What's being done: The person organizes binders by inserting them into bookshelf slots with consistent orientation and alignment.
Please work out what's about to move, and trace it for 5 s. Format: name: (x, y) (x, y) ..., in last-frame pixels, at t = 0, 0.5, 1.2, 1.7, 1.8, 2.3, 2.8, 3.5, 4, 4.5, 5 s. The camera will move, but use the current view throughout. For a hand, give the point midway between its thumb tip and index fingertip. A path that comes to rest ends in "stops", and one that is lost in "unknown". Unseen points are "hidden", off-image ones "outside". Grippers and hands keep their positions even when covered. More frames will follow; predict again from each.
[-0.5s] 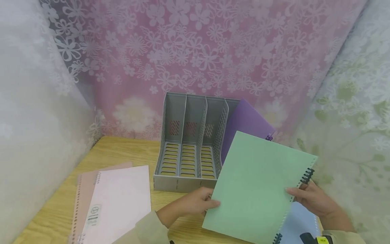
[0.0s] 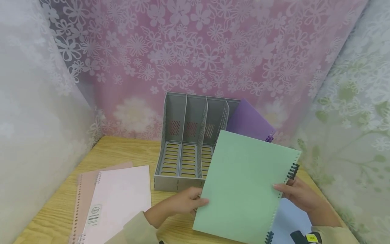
green spiral binder: (244, 189) (235, 185) (221, 181) (213, 178) (212, 177) (208, 173) (208, 172) (219, 154) (234, 143) (251, 131) (259, 131)
left hand: (214, 199) (204, 196) (192, 194) (187, 191) (186, 191) (183, 189) (182, 185) (172, 170) (164, 162) stops

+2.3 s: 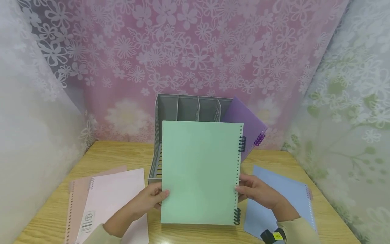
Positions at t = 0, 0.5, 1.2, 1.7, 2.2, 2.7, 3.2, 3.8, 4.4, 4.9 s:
green spiral binder: (201, 173) (201, 172) (212, 153) (226, 142) (243, 129) (250, 128) (255, 128) (242, 122) (236, 119) (228, 123)
left hand: (177, 190) (176, 186) (165, 171) (157, 164) (158, 168) stops
right hand: (234, 181) (233, 179) (238, 169) (244, 162) (254, 156) (259, 155) (263, 155) (250, 148) (240, 150) (234, 151)

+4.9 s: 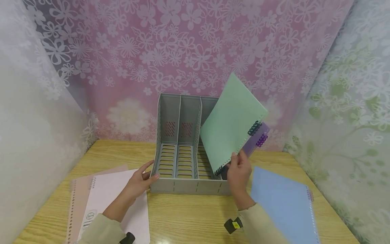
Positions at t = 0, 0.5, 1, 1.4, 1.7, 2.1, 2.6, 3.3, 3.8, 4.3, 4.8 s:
green spiral binder: (231, 123) (225, 126) (221, 130) (220, 132) (221, 132) (219, 134) stops
right hand: (236, 151) (231, 154) (228, 154) (228, 159) (226, 158) (225, 155) (224, 154) (228, 154) (232, 160) (237, 166) (248, 172)

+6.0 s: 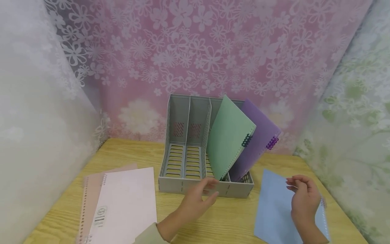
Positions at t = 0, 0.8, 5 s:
left hand: (222, 187) (243, 206) (258, 203)
right hand: (299, 177) (315, 188) (314, 198)

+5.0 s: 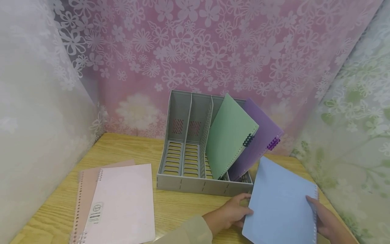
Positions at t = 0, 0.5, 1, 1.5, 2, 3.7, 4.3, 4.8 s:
blue spiral binder: (282, 205) (281, 203) (279, 202) (281, 203) (280, 200) (236, 192) (227, 191) (217, 190)
left hand: (257, 204) (257, 202) (253, 198) (250, 196) (242, 197) (203, 203) (196, 205) (188, 204)
right hand: (311, 200) (307, 204) (313, 210) (322, 215) (322, 211) unknown

